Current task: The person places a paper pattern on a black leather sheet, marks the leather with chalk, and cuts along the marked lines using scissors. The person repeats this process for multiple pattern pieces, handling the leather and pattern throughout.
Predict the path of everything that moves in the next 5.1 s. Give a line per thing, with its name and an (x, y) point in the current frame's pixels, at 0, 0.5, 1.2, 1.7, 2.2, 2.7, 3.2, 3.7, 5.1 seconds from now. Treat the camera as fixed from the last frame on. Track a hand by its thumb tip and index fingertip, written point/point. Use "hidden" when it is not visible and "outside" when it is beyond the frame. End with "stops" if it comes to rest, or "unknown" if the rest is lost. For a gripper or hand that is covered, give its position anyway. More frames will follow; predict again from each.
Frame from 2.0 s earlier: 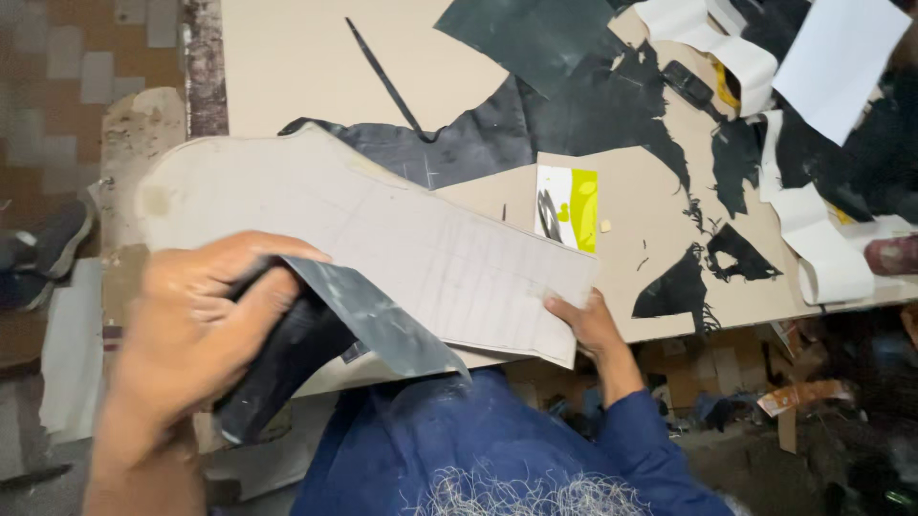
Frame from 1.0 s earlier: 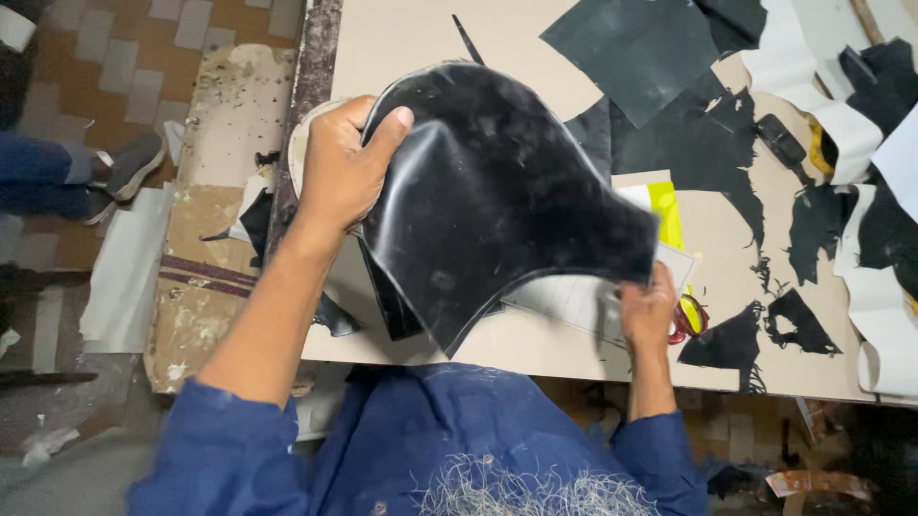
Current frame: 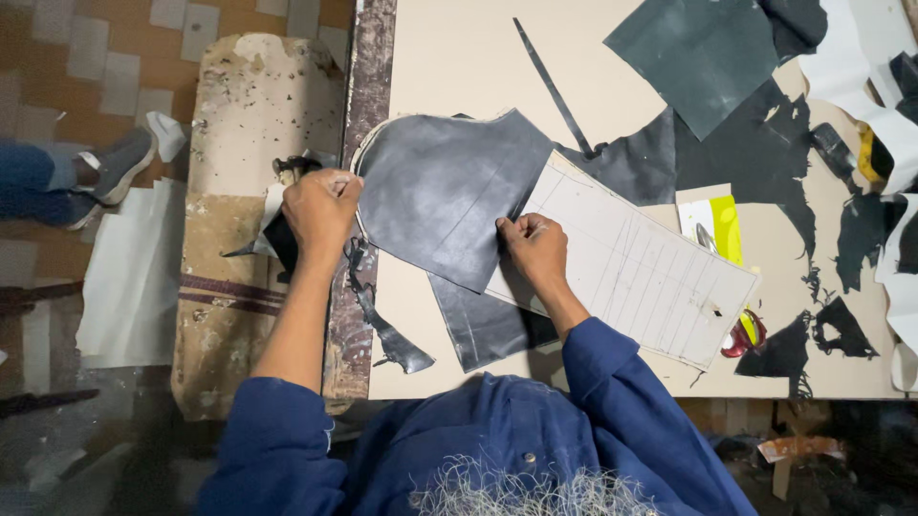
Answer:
rounded black leather piece: (448, 193) (451, 185) (480, 201) stops
large rectangular black leather piece: (696, 57) (696, 57) (696, 57) (726, 54) (702, 294) (673, 301) (605, 289) (628, 293) (655, 302)
left hand: (358, 179)/(351, 177) (360, 158)/(356, 161) (359, 259)/(346, 260) (496, 319)/(484, 304) (618, 323)/(587, 270) (592, 324)/(589, 315) (515, 316)/(503, 308) (524, 297)/(505, 272) (517, 294)/(503, 272)
right hand: (501, 220)/(514, 240) (508, 219)/(514, 235) (780, 181)/(779, 163) (798, 91)/(799, 87) (802, 275)/(793, 273) (710, 310)/(713, 306) (662, 290)/(665, 294) (675, 292)/(684, 300) (675, 292)/(684, 299)

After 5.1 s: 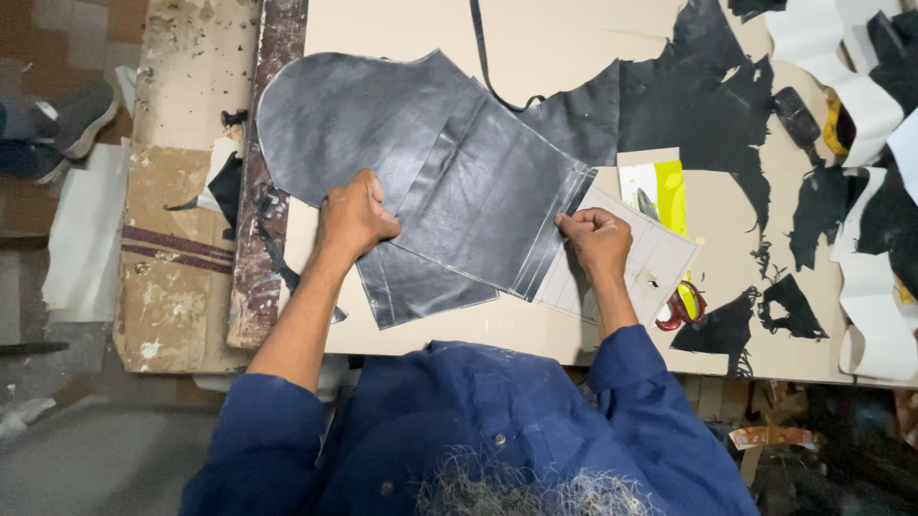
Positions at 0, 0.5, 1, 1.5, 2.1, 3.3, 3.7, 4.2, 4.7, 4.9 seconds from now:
large rectangular black leather piece: (492, 198) (487, 190) (507, 205) (494, 232) (509, 228) (496, 194) stops
red-handled scissors: (681, 301) (681, 301) (681, 301) (681, 301) (681, 301) (726, 343) (813, 276) (706, 109) (658, 164) (649, 158)
long thin black leather strip: (482, 57) (482, 57) (482, 57) (482, 57) (482, 57) (482, 57) (482, 57) (681, 3) (695, 44) (695, 44)
left hand: (394, 219)/(377, 196) (393, 221)/(377, 195) (475, 176)/(476, 145) (488, 185)/(498, 142) (487, 190)/(505, 140) (578, 235)/(570, 183) (627, 236)/(613, 202) (615, 214)/(616, 203) stops
right hand: (562, 217)/(572, 223) (558, 212)/(568, 218) (576, 179)/(585, 174) (560, 216)/(557, 202) (562, 218)/(579, 182) (717, 348)/(728, 328) (769, 326)/(771, 321) (686, 146)/(692, 163) (649, 190)/(661, 201) (638, 184)/(651, 198)

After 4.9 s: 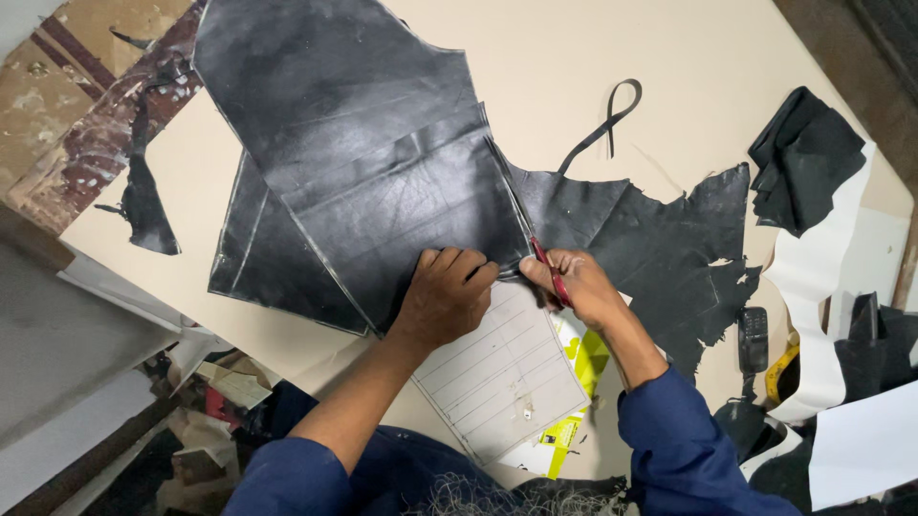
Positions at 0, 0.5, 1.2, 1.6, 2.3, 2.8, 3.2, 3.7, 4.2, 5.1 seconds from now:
small square black leather piece: (270, 258) (270, 258) (270, 258) (270, 258) (237, 268) outside outside (346, 381) (352, 499) (446, 381)
red-handled scissors: (531, 236) (528, 231) (524, 214) (540, 194) (523, 219) stops
left hand: (486, 286)/(492, 273) (486, 290)/(493, 272) (488, 293)/(494, 278) (499, 296)/(499, 270) (239, 258)/(192, 250) outside (108, 357)/(158, 333) (320, 279)/(333, 246) (414, 452)/(441, 454) (399, 316)/(395, 305)
right hand: (526, 265)/(536, 286) (513, 245)/(527, 275) (505, 226)/(519, 257) (533, 217)/(540, 245) (419, 420)/(429, 406) (374, 431)/(392, 414) (226, 472)/(321, 382) (419, 426)/(414, 418) (422, 484)/(446, 454) (470, 431)/(484, 436)

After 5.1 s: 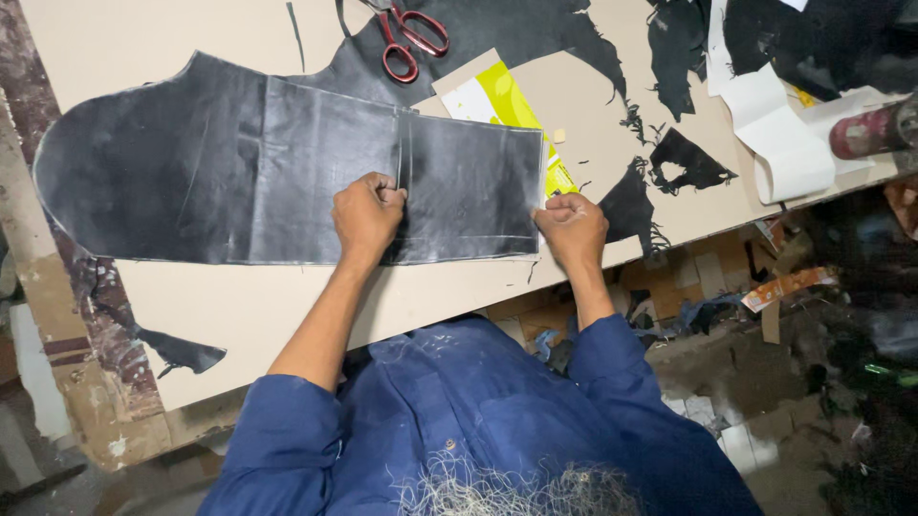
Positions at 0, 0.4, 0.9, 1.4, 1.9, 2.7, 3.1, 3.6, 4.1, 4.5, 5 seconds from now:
small square black leather piece: (468, 189) (466, 188) (457, 185) (468, 184) (457, 182) (479, 173) (486, 168) (481, 167) (458, 165) stops
red-handled scissors: (399, 26) (399, 26) (399, 26) (399, 26) (399, 26) (399, 26) (399, 26) (399, 26) (399, 26) outside (500, 121)
left hand: (399, 192)/(390, 189) (401, 191)/(386, 186) (403, 191)/(390, 192) (359, 206)/(362, 194) (375, 200)/(373, 193) (410, 189)/(403, 192) (409, 186)/(402, 188) (381, 217)/(381, 210) (400, 260)/(401, 267) (354, 245)/(353, 238) (379, 250)/(389, 245)
right hand: (533, 211)/(548, 205) (534, 215)/(549, 209) (484, 215)/(499, 208) (421, 214)/(426, 197) (486, 204)/(485, 195) (559, 135)/(563, 134) (561, 133)/(562, 133) (569, 127)/(574, 124) (498, 70)/(500, 63) (415, 13)/outside (522, 146)/(532, 155)

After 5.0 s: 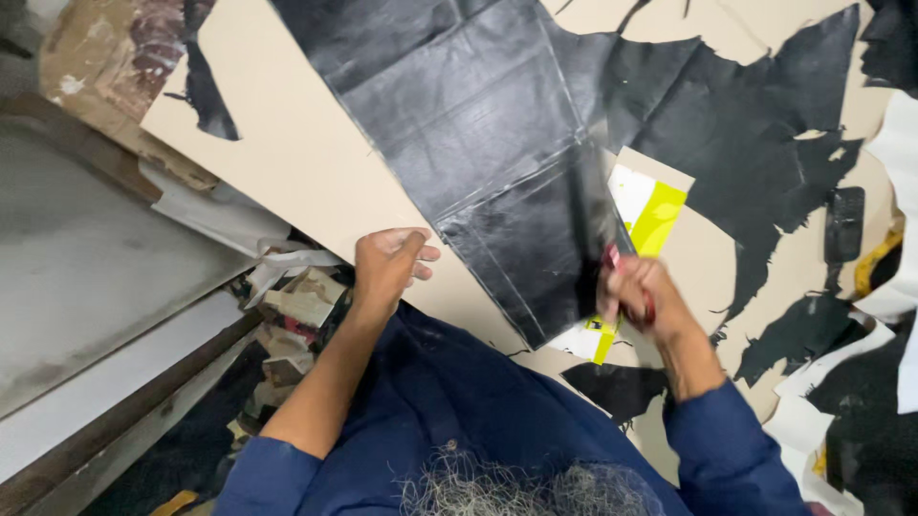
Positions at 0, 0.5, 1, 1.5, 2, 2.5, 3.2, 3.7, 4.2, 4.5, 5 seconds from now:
red-handled scissors: (608, 244) (510, 324) (496, 320) (509, 327) (516, 333) (479, 294) (465, 275) (452, 249) (441, 233) (442, 234) (418, 201)
left hand: (420, 234)/(430, 235) (432, 245)/(438, 248) (434, 246)/(438, 251) (439, 251)/(442, 229) (439, 247)/(437, 240) (434, 251)/(431, 242) (435, 256)/(434, 247) (435, 257)/(434, 246) (441, 262)/(437, 249) stops
right hand: (603, 279)/(602, 292) (530, 346)/(535, 371) (502, 347)/(518, 362) (524, 351)/(533, 373) (531, 362)/(538, 379) (485, 325)/(495, 340) (468, 303)/(492, 324) (454, 283)/(482, 303) (442, 260)/(465, 283) (436, 254)/(461, 279) (415, 224)/(444, 254)

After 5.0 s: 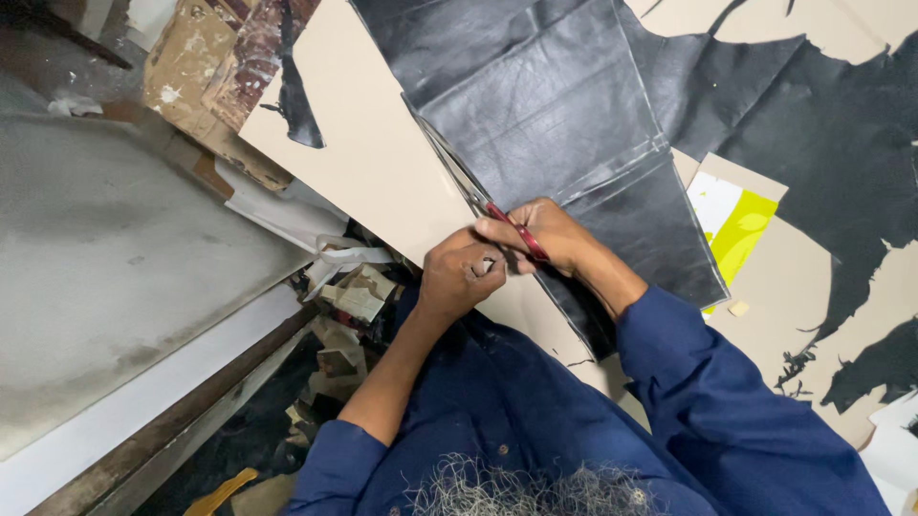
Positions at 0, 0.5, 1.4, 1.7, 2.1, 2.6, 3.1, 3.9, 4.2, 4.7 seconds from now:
small square black leather piece: (638, 241) (638, 241) (643, 273) (640, 259) (639, 262) (630, 267) (624, 244) (626, 249) (617, 245) (635, 231)
red-handled scissors: (480, 201) (475, 187) (810, 192) stops
left hand: (499, 262)/(495, 256) (513, 296)/(512, 289) (689, 183)/(667, 183) (685, 155)/(663, 166) (607, 246)/(595, 210) (559, 247)/(565, 234) (537, 230)/(527, 224) (528, 226)/(519, 221) (528, 224)/(514, 223) (619, 333)/(627, 302)
right hand: (477, 224)/(503, 254) (472, 229)/(507, 242) (623, 310)/(683, 267) (622, 313)/(682, 270) (665, 298)/(707, 265) (678, 291)/(719, 268) (698, 297)/(735, 281) (731, 295)/(747, 292) (758, 305)/(777, 295) (741, 306)/(760, 304)

